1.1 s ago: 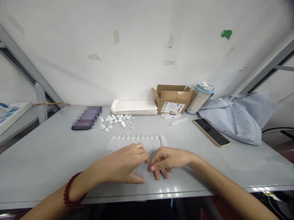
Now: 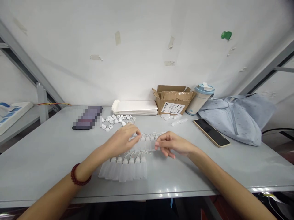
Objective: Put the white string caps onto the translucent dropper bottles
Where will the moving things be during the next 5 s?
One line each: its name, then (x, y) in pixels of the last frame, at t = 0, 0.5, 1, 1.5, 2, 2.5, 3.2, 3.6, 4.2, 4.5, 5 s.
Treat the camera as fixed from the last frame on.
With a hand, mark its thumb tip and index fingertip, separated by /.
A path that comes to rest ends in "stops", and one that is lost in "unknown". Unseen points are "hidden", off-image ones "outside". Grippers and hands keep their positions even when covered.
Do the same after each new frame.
translucent dropper bottle: (175, 123) (176, 123) (174, 123) (174, 123) (172, 123) (173, 123) (152, 133) (152, 137) stops
white string cap: hidden hidden hidden (129, 125) (128, 117) (124, 115) (143, 131) (145, 134) stops
left hand: (139, 136)/(139, 138) (124, 127)/(132, 124) (123, 124)/(132, 120) (125, 126)/(133, 121) (124, 123)/(132, 112) (122, 118)/(128, 111) (143, 129)/(143, 127) (145, 133)/(146, 130) (145, 133)/(146, 133) (146, 132)/(147, 134) (147, 134)/(151, 135)
right hand: (155, 144)/(157, 150) (180, 123)/(173, 120) (181, 125)/(174, 122) (177, 125)/(173, 121) (174, 125)/(171, 122) (173, 125)/(170, 122) (154, 138)/(151, 131) (152, 141)/(148, 135) stops

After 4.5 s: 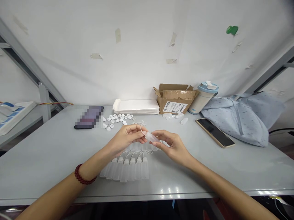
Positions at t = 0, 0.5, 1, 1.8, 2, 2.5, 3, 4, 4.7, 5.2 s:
translucent dropper bottle: (153, 138) (153, 138) (153, 140) (153, 141) (153, 141) (153, 140) (153, 139) (154, 164) (152, 171) (152, 171)
white string cap: (147, 134) (147, 135) (148, 136) (149, 136) (149, 136) (149, 137) (150, 138) (156, 153) hidden hidden
left hand: (147, 132)/(148, 134) (148, 134)/(152, 136) (150, 138)/(152, 137) (151, 138)/(151, 140) (151, 139)/(150, 140) (150, 140)/(152, 142) (149, 139)/(150, 143) (153, 173)/(163, 159) (152, 181)/(153, 170) (151, 182)/(151, 168)
right hand: (153, 143)/(150, 136) (154, 142)/(151, 136) (153, 145)/(152, 134) (152, 146)/(149, 135) (152, 146)/(149, 136) (152, 146)/(150, 137) (152, 143)/(151, 138) (163, 164)/(158, 164) (165, 184)/(157, 178) (164, 182)/(156, 176)

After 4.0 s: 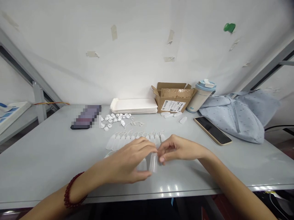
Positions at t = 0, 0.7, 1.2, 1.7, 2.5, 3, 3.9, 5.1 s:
translucent dropper bottle: (153, 163) (151, 170) stops
white string cap: (155, 152) hidden hidden hidden (149, 159) stops
translucent dropper bottle: (183, 120) (183, 120) (183, 120) (183, 120) (184, 119) (184, 119) (185, 121) (154, 140)
white string cap: hidden hidden hidden hidden hidden (129, 123) (125, 122) (148, 139)
left hand: (151, 172)/(161, 158) (150, 180)/(152, 169) (149, 181)/(149, 167) (150, 183)/(151, 166) (127, 126)/(134, 125) (127, 125)/(133, 123) (124, 123)/(131, 122) (151, 142)/(149, 140)
right hand: (161, 163)/(157, 162) (163, 182)/(155, 176) (163, 181)/(154, 175) (162, 183)/(154, 174) (181, 119)/(178, 117) (181, 120)/(180, 120) (185, 122)/(179, 122) (156, 142)/(150, 140)

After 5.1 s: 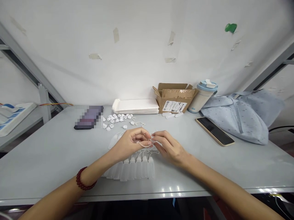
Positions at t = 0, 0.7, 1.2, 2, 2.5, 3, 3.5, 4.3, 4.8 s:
translucent dropper bottle: (155, 140) (155, 140) (155, 140) (156, 140) (155, 141) (154, 138) (156, 139) (162, 168) (160, 174)
white string cap: (150, 139) (149, 139) (151, 139) (151, 138) (150, 138) (150, 134) (154, 135) (163, 156) hidden
left hand: (152, 142)/(150, 140) (151, 138)/(149, 139) (151, 140)/(152, 140) (152, 139)/(153, 140) (151, 138)/(151, 140) (147, 133)/(148, 134) (154, 151)/(159, 140) (162, 179)/(167, 162) (162, 190)/(166, 171)
right hand: (157, 143)/(151, 140) (158, 142)/(150, 138) (155, 144)/(151, 138) (156, 143)/(152, 139) (153, 145)/(153, 138) (153, 145)/(151, 135) (153, 142)/(155, 138) (167, 164)/(166, 166) (167, 170)/(167, 172)

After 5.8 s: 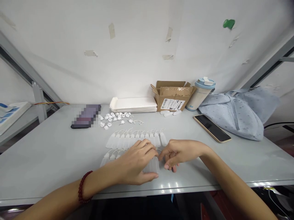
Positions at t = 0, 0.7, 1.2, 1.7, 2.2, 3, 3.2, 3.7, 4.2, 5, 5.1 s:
translucent dropper bottle: (177, 112) (177, 112) (177, 112) (175, 113) (176, 114) (176, 117) (173, 121) (151, 134) (151, 132) stops
white string cap: hidden hidden hidden (134, 121) (133, 121) (127, 120) (124, 119) (144, 127) (146, 127) (151, 126) (152, 126)
left hand: (158, 177)/(157, 162) (159, 168)/(158, 154) (126, 127)/(134, 126) (127, 126)/(137, 123) (126, 126)/(137, 122) (126, 122)/(132, 115) (122, 121)/(129, 116) (139, 132)/(147, 125) (142, 135)/(151, 127) (143, 141)/(156, 131) (143, 141)/(156, 131)
right hand: (165, 171)/(159, 166) (165, 167)/(168, 169) (174, 118)/(170, 115) (177, 118)/(171, 112) (178, 118)/(173, 114) (174, 119)/(171, 115) (169, 120)/(167, 117) (151, 140)/(148, 135) (153, 135)/(149, 130) (154, 135)/(150, 126) (154, 134)/(150, 125)

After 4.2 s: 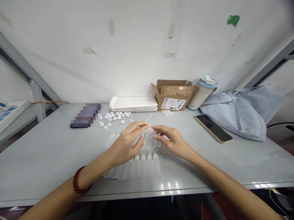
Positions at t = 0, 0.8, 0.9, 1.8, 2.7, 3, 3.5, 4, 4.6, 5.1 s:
translucent dropper bottle: (152, 132) (154, 131) (154, 131) (154, 141) (163, 170) (162, 168) (163, 166) stops
white string cap: (147, 127) (152, 126) (153, 126) (153, 132) (163, 156) stops
left hand: (142, 136)/(152, 127) (144, 141)/(157, 131) (144, 142)/(157, 131) (152, 148)/(158, 136) (164, 178)/(165, 166) (164, 177)/(164, 165) (156, 150)/(155, 143) (135, 126)/(141, 124) (134, 124)/(139, 121) (135, 125)/(141, 119)
right hand: (154, 135)/(150, 130) (155, 135)/(150, 125) (155, 135)/(151, 125) (154, 141)/(153, 138) (169, 172)/(172, 172) (168, 170)/(171, 170) (168, 156)/(176, 158) (172, 119)/(166, 113) (174, 120)/(167, 118) (172, 122)/(169, 123)

